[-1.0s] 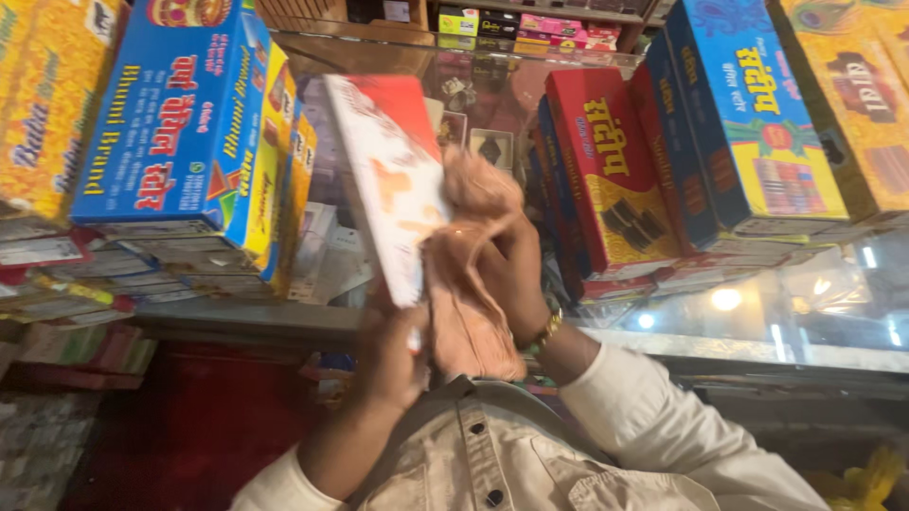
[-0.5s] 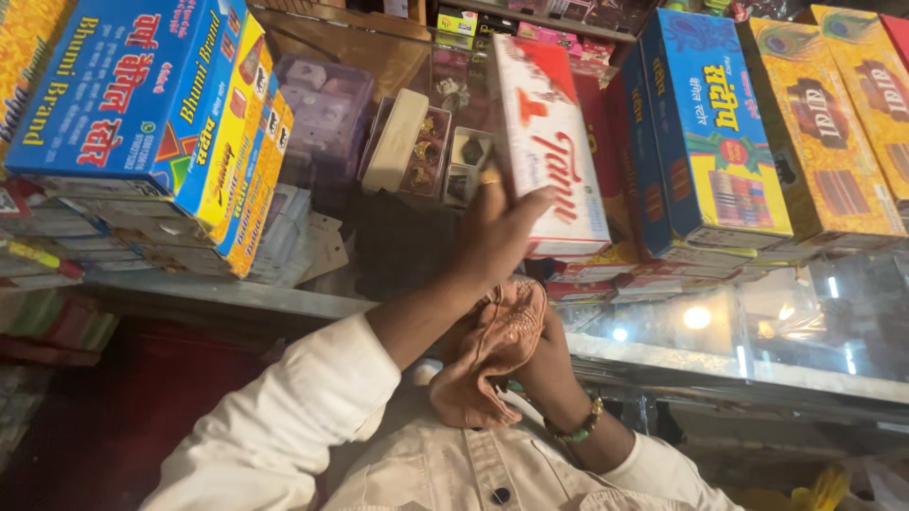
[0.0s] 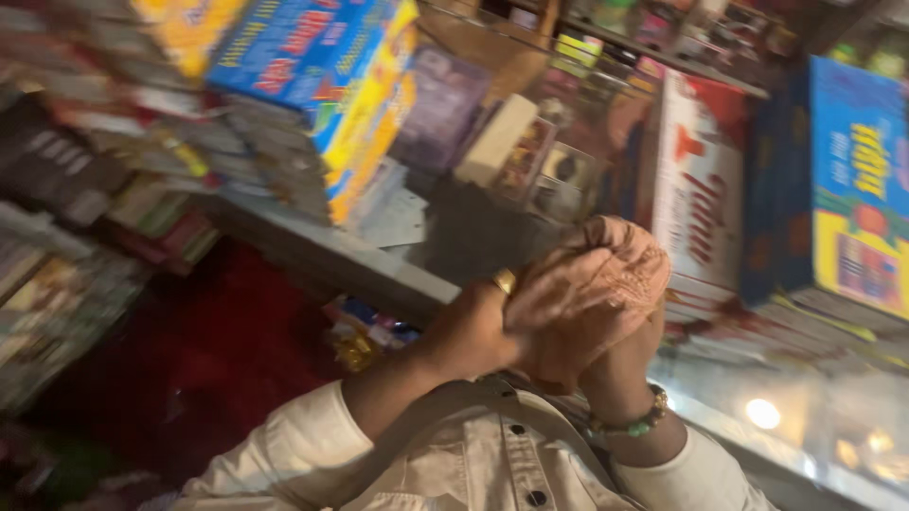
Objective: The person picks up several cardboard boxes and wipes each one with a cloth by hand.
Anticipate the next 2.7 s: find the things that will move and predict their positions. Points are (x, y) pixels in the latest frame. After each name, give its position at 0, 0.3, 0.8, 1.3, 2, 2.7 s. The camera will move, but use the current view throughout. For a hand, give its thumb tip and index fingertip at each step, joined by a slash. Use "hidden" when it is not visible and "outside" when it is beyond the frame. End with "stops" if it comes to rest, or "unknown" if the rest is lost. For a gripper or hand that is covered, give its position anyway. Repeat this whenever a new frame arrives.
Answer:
peach wiping cloth: (589, 288) (442, 231) (360, 60) (453, 252) (406, 212) (408, 243)
blue Bhumi Brand box: (313, 54) (313, 54) (315, 34) (404, 205) (415, 196) (439, 184)
left hand: (543, 329)/(547, 254) (426, 255)/(417, 219) (259, 159)/(154, 81) (347, 176)/(418, 190) (383, 195)/(426, 195) (406, 213)/(430, 219)
right hand: (635, 255)/(618, 251) (467, 246)/(453, 215) (329, 74)/(346, 39) (444, 278)/(480, 225) (413, 240)/(425, 190) (393, 281)/(405, 221)

